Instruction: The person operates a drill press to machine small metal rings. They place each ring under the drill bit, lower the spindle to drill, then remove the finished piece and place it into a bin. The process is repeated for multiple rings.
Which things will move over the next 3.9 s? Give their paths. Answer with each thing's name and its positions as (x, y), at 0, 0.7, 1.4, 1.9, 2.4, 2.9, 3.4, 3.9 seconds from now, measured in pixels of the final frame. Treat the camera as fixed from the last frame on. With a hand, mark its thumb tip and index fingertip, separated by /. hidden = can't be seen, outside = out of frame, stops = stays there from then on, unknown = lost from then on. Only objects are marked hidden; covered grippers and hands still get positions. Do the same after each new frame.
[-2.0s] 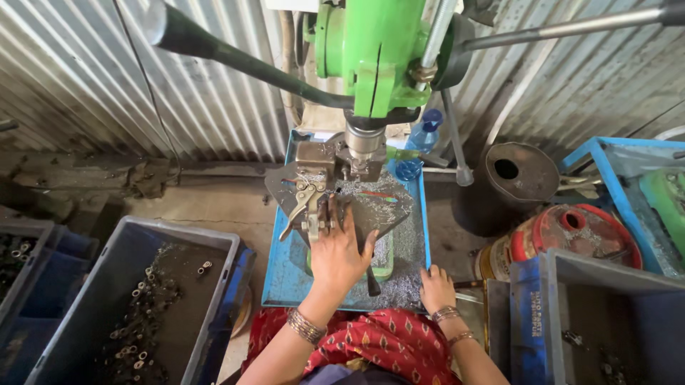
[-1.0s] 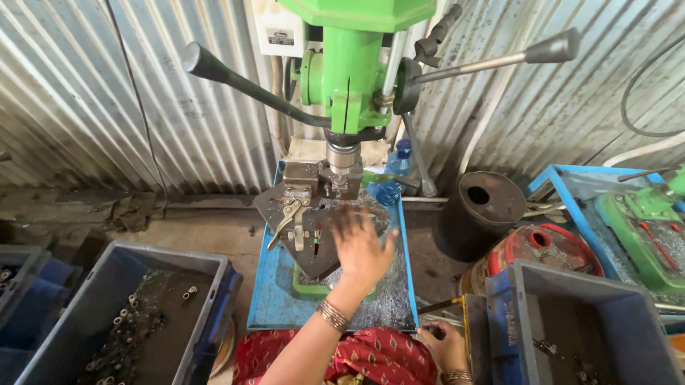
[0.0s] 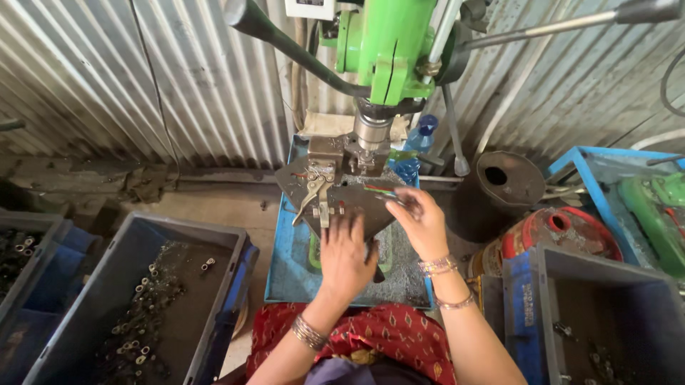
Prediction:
small metal ring piece: (387, 197) (347, 187) stops
small metal ring piece: hidden hidden hidden hidden (420, 285) (423, 244) (354, 201) (354, 201)
left hand: (376, 242)/(358, 210) (363, 226)/(341, 202) (362, 228)/(342, 205) (361, 229)/(342, 205) (361, 228)/(341, 205) (363, 229)/(343, 204) (364, 231)/(340, 196) (362, 236)/(339, 199)
right hand: (390, 207)/(397, 191) (407, 297)/(414, 289) (399, 302)/(414, 295) (399, 303)/(416, 294) (422, 267)/(420, 278) (431, 226)/(425, 237) (435, 201)/(433, 196) (392, 210)/(398, 204)

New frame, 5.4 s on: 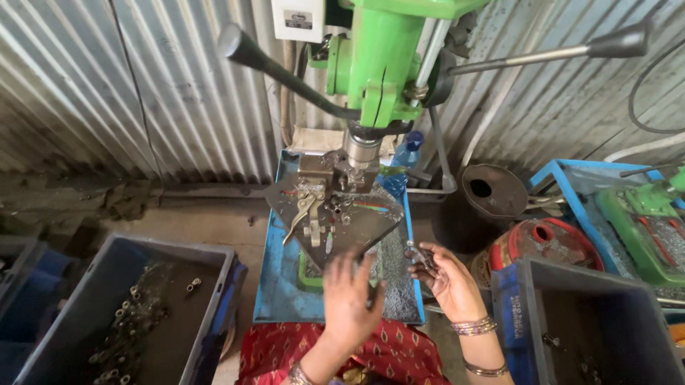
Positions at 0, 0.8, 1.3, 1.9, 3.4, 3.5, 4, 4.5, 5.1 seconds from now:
drill press feed handle: (530, 59) (530, 59) (530, 59) (530, 59) (512, 77) (507, 92) (502, 106) (499, 108) (497, 111)
metal fixture clamp lever: (307, 214) (307, 214) (307, 214) (307, 214) (340, 204) stops
small metal ring piece: (418, 255) (377, 243) (368, 195) (357, 193) stops
left hand: (382, 280)/(369, 251) (392, 245)/(383, 245) (357, 198)/(359, 192) (356, 188)/(356, 188) (323, 161)/(309, 152) (324, 162)/(309, 152) (322, 163)/(308, 154) (319, 162)/(306, 153) (315, 162)/(304, 154)
right hand: (440, 257)/(424, 247) (440, 267)/(432, 258) (411, 305)/(400, 303) (398, 314)/(388, 312) (676, 68)/(608, 75) (666, 102)/(600, 105) (635, 142)/(576, 144) (619, 147)/(565, 153) (607, 150)/(555, 161)

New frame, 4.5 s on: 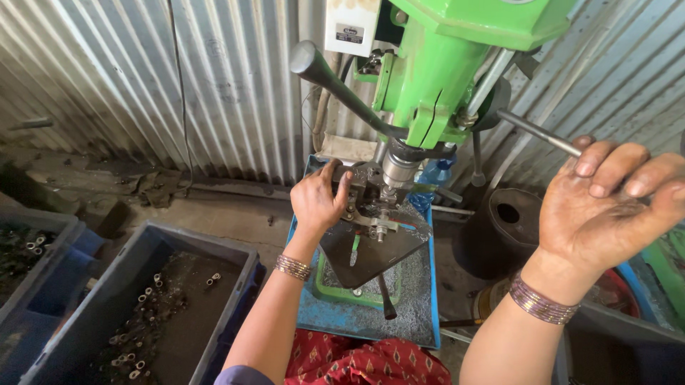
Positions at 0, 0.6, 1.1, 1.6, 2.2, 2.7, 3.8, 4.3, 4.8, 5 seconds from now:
drill press feed handle: (553, 140) (542, 140) (535, 137) (533, 134) (534, 136) (530, 138) (523, 147) (521, 147) (520, 148) (513, 155)
right hand: (681, 193)/(617, 192) (667, 195)/(605, 200) (657, 192)/(599, 202) (649, 187)/(594, 199) (594, 195)/(605, 190) (650, 204)/(583, 204) (635, 214)/(579, 214) (625, 215)/(574, 217) (617, 220)/(570, 221) (598, 227)/(553, 231)

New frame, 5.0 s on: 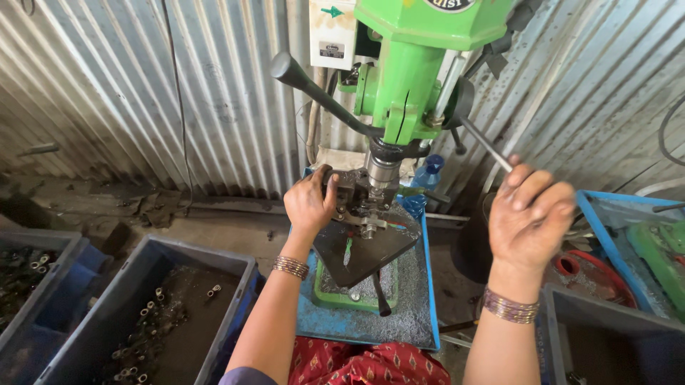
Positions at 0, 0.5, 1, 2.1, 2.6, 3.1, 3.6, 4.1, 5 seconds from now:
drill press feed handle: (496, 155) (521, 116) (521, 88) (514, 87) (515, 87) (515, 87) (517, 86) (523, 86) (519, 119)
metal fixture clamp lever: (355, 219) (358, 220) (324, 223) (324, 223) (324, 223) (324, 223) (324, 223) (348, 226) (359, 217)
small metal ring piece: hidden hidden hidden hidden hidden (378, 222) (373, 206) stops
left hand: (335, 175)/(325, 165) (329, 182)/(313, 190) (356, 205)/(375, 199) (392, 248)/(366, 220) (383, 229)/(379, 224) (384, 217)/(382, 209) (360, 203)/(371, 202) (321, 177)/(307, 166) (334, 166)/(331, 165)
right hand: (569, 211)/(532, 220) (633, 98)/(587, 144) (663, 22)/(600, 79) (653, 38)/(585, 82) (655, 40)/(586, 82) (661, 44)/(589, 84) (675, 40)/(600, 83) (678, 48)/(601, 90) (640, 125)/(581, 159)

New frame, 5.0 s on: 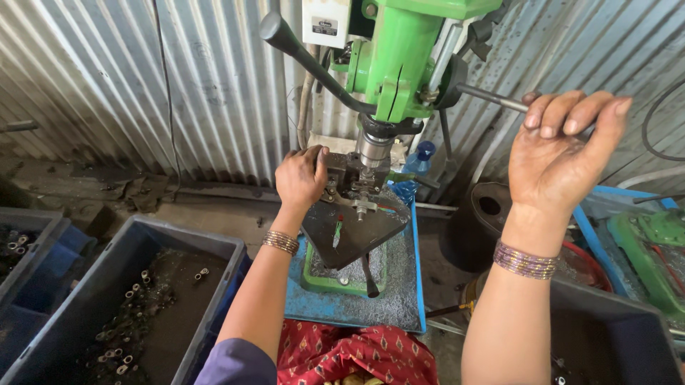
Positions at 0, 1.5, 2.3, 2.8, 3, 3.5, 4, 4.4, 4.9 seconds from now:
drill press feed handle: (510, 103) (502, 109) (503, 111) (508, 113) (509, 115) (509, 116) (510, 118) stops
right hand: (625, 111)/(568, 144) (610, 134)/(558, 158) (613, 139)/(558, 165) (615, 145)/(560, 169) (617, 148)/(562, 171) (617, 152)/(562, 175) (613, 155)/(559, 179) (607, 159)/(556, 181) (609, 164)/(556, 185)

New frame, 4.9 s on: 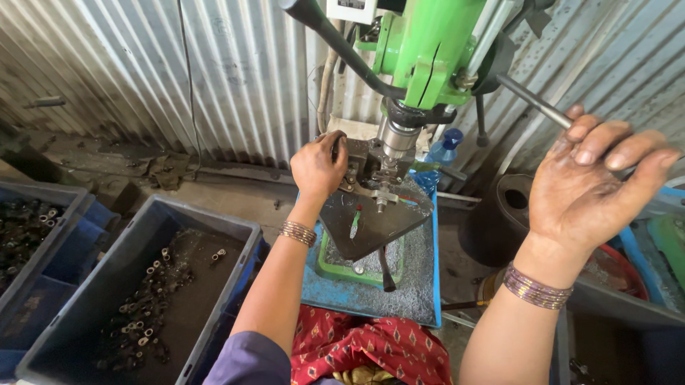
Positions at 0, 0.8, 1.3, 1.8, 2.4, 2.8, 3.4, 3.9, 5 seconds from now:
drill press feed handle: (550, 111) (548, 115) (552, 116) (548, 122) (577, 77) (580, 49) (572, 47) stops
metal fixture clamp lever: (368, 192) (368, 193) (370, 193) (370, 193) (368, 190) (330, 198) stops
small metal ring piece: (385, 183) (385, 183) (385, 183) (385, 183) (385, 183) (385, 183) (474, 224) hidden hidden
small metal ring piece: hidden hidden hidden hidden hidden hidden (368, 189) (362, 194) (383, 187)
left hand: (343, 141)/(339, 134) (343, 141)/(340, 134) (345, 141)/(341, 135) (345, 141)/(341, 135) (328, 143)/(316, 156) (362, 200)/(359, 197) (461, 230)/(470, 215) (381, 217)/(369, 182) (391, 191)/(385, 181)
right hand: (672, 166)/(603, 186) (668, 172)/(600, 191) (671, 174)/(603, 193) (653, 183)/(591, 199) outside/(658, 115) outside outside/(674, 52) outside/(677, 50) outside/(673, 53)

